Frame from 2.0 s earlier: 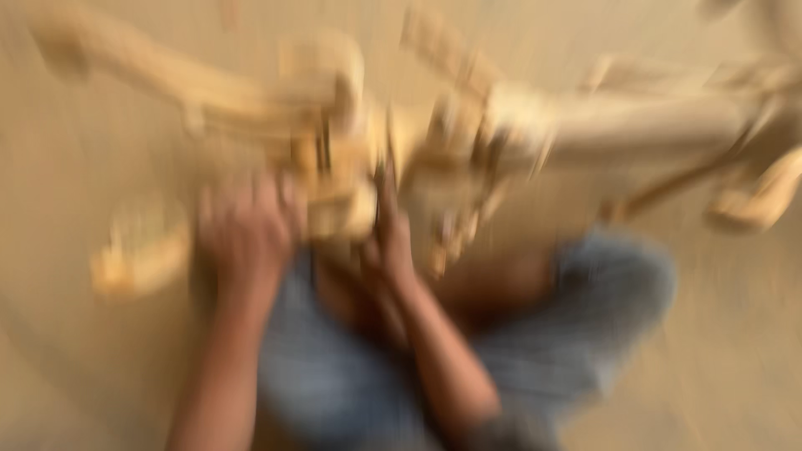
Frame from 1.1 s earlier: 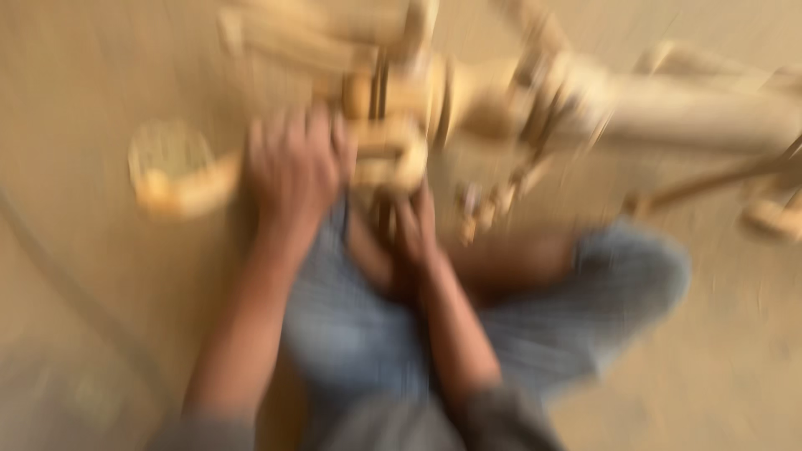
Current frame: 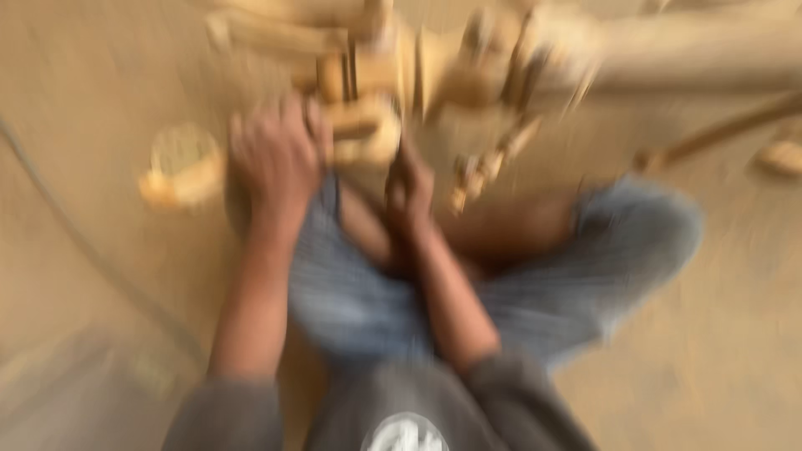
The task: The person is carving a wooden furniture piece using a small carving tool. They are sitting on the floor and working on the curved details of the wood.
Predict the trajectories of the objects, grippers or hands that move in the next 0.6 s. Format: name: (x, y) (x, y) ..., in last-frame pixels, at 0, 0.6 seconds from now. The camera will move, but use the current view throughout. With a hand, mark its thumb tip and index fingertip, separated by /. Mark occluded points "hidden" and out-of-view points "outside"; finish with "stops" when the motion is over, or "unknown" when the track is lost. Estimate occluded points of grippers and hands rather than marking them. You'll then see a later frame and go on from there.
narrow dark folded sandpaper tool: (402, 132) (398, 111)
left hand: (314, 122)/(299, 127) (289, 9)/(272, 2)
right hand: (404, 168)/(398, 123) (408, 123)/(407, 82)

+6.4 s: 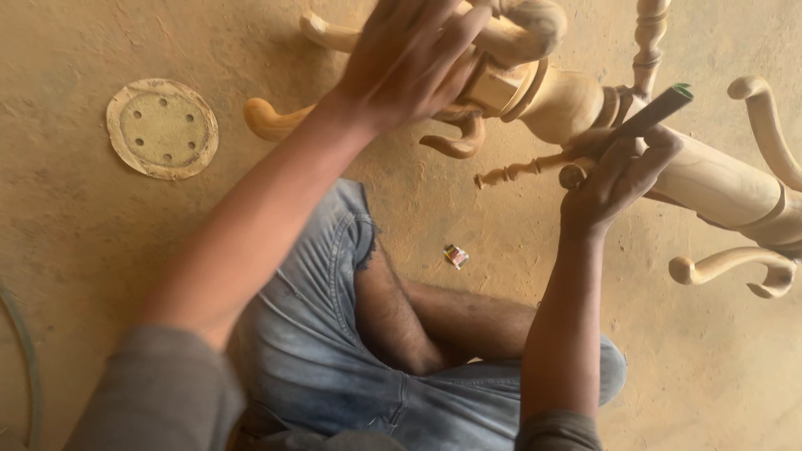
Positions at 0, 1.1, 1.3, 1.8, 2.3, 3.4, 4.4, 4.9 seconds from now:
wooden coat stand with curved hooks: (639, 132) (608, 159) (612, 155) (612, 154) (617, 153) (644, 132) (621, 142) (625, 139)
narrow dark folded sandpaper tool: (642, 121) (661, 80) (691, 126) (494, 89) (519, 104) (529, 60) (533, 105) (535, 128)
left hand: (479, 42)/outside (320, 180)/(284, 157) (327, 172)/(292, 143) (365, 183)/(305, 165) (372, 197)/(330, 150) (427, 115)/(414, 111) (438, 185)/(432, 185) (443, 195)/(436, 196)
right hand: (625, 152)/(618, 142) (643, 115)/(643, 110) (655, 145)/(671, 131) (521, 113)/(526, 108) (522, 101)/(521, 102) (525, 88)/(526, 74) (525, 126)/(516, 124) (536, 122)/(530, 126)

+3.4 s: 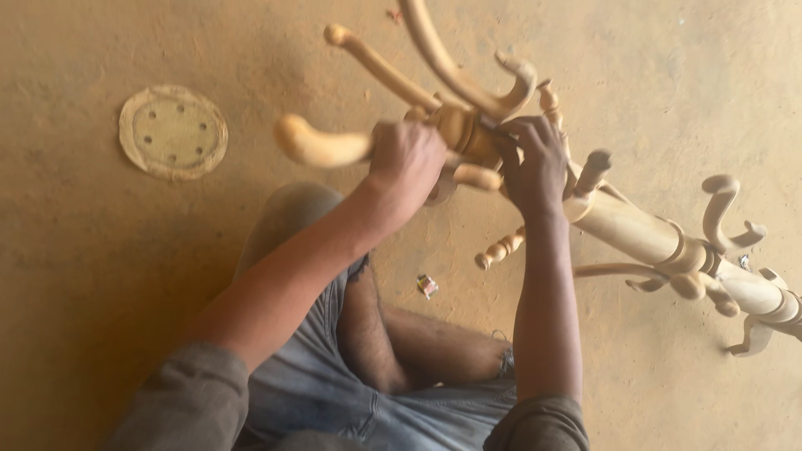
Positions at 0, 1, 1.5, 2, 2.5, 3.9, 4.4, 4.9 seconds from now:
wooden coat stand with curved hooks: (583, 200) (566, 205) (569, 204) (570, 211) (573, 214) (579, 191) (583, 197) (569, 197)
narrow dark folded sandpaper tool: (501, 133) (502, 167) (503, 186) (493, 196) (506, 200) (510, 185) (506, 178) (497, 186)
left hand: (414, 162)/(404, 157) (418, 222)/(412, 222) (421, 231)/(415, 231) (413, 236)/(413, 244) (401, 240)/(399, 249) (418, 222)/(415, 232) (413, 217)/(405, 230) (408, 237)/(406, 245)
right hand: (496, 153)/(498, 143) (494, 183)/(488, 180) (504, 181)/(499, 183) (502, 188)/(495, 189) (522, 195)/(518, 191) (512, 180)/(527, 184) (504, 182)/(513, 186) (492, 186)/(494, 183)

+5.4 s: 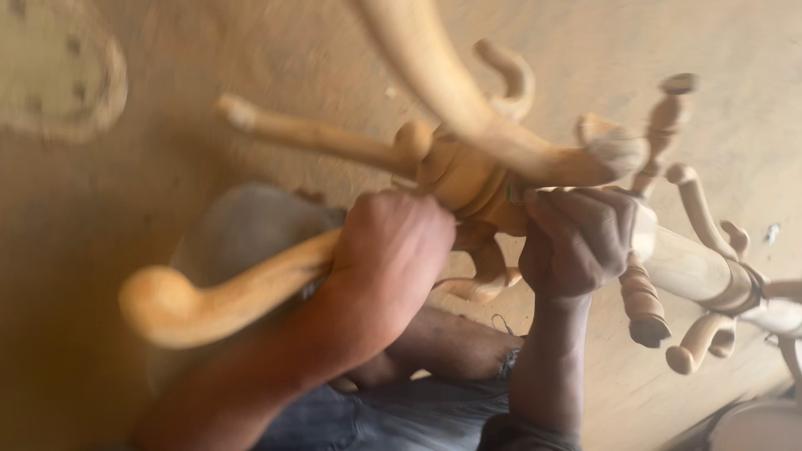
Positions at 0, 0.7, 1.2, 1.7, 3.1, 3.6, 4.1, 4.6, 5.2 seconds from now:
wooden coat stand with curved hooks: (639, 236) (644, 237) (636, 230) (651, 232) (653, 243) (648, 228) (651, 253) (651, 250) (649, 221)
narrow dark folded sandpaper tool: (519, 193) (536, 205) (538, 244) (548, 194) (556, 160) (560, 171) (569, 167) (565, 161) (559, 154)
left hand: (405, 240)/(404, 254) (404, 246)/(403, 259) (399, 250)/(399, 259) (420, 248)/(416, 257) (479, 284)/(459, 238) (470, 248)/(470, 238) (483, 244)/(473, 229) (448, 208)/(440, 207) (462, 197)/(452, 197)
right hand: (531, 194)/(534, 196) (532, 203)/(535, 205) (559, 226)/(566, 230) (555, 193)/(560, 209) (560, 208)/(557, 157) (560, 204)/(573, 197) (571, 211)/(588, 199) (559, 192)/(569, 207) (562, 185)/(557, 167)

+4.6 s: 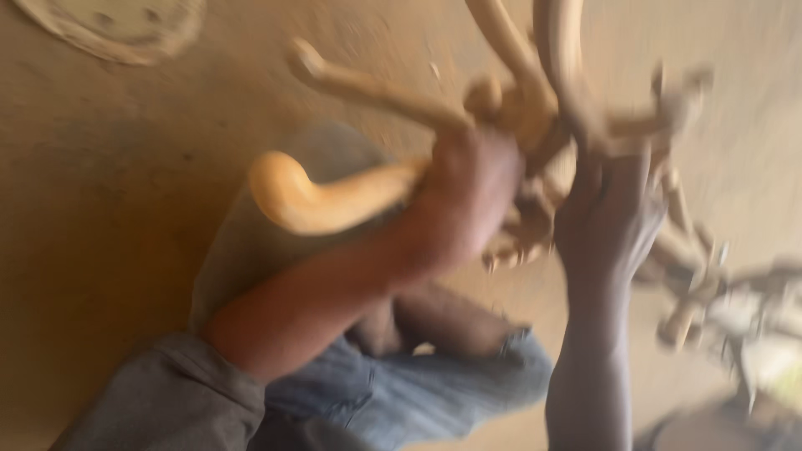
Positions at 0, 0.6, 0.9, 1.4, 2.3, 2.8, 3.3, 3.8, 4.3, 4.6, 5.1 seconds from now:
wooden coat stand with curved hooks: (652, 238) (650, 214) (646, 206) (645, 201) (638, 221) (613, 231) (596, 239) (617, 231) (609, 229) (600, 226) (600, 219)
narrow dark folded sandpaper tool: (583, 157) (582, 147) (577, 144) (583, 148) (568, 324) (528, 306) (492, 290) (459, 275) (455, 233) (450, 234) (449, 218)
left hand: (469, 193)/(463, 192) (481, 185)/(473, 185) (486, 201)/(475, 193) (488, 218)/(485, 197) (458, 205)/(453, 213) (406, 228)/(392, 223) (381, 244)/(367, 227) (429, 216)/(412, 203) (438, 173)/(416, 166) (435, 153)/(419, 144) (477, 100)/(469, 84)
right hand: (580, 181)/(587, 195) (582, 176)/(581, 158) (593, 172)/(587, 157) (591, 180)/(588, 166) (546, 317)/(554, 306) unknown

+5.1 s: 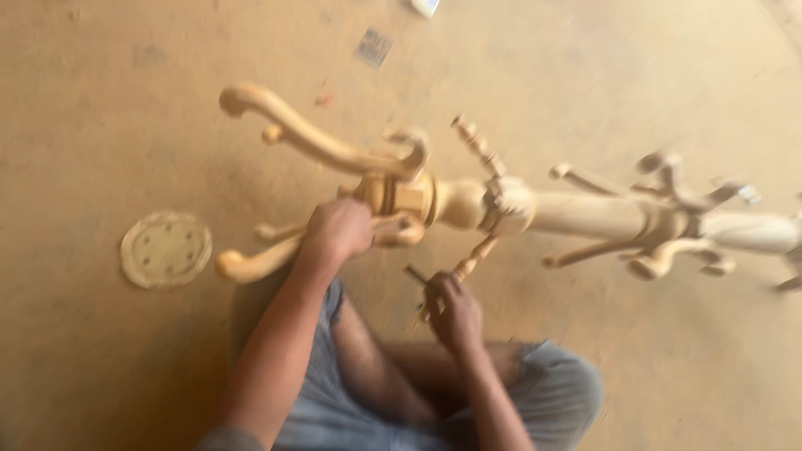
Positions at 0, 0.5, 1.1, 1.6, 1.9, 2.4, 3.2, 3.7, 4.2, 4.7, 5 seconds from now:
wooden coat stand with curved hooks: (508, 207) (506, 193) (505, 203) (505, 209) (505, 200) (496, 187) (491, 185) (492, 187) (497, 193) (490, 188) (485, 184)
narrow dark folded sandpaper tool: (419, 277) (415, 265) (416, 276) (423, 287) (459, 277) (470, 263) (439, 240) (427, 233) (487, 282) (454, 272) (458, 269)
left hand: (369, 191)/(362, 188) (363, 260)/(357, 263) (364, 204)/(356, 210) (374, 239)/(352, 243) (402, 239)/(358, 250) (410, 247)/(368, 258) (412, 253)/(372, 264) (408, 249)/(366, 260) (404, 249)/(354, 258) (408, 255)/(359, 262) (409, 254)/(364, 262)
right hand: (427, 290)/(428, 286) (426, 318)/(428, 315) (424, 289)/(425, 286) (434, 298)/(435, 286) (466, 292)/(466, 277) (477, 269)/(479, 258) (454, 239)/(454, 237) (449, 245)/(449, 241) (455, 269)/(454, 251) (446, 277)/(437, 241) (443, 284)/(435, 249)

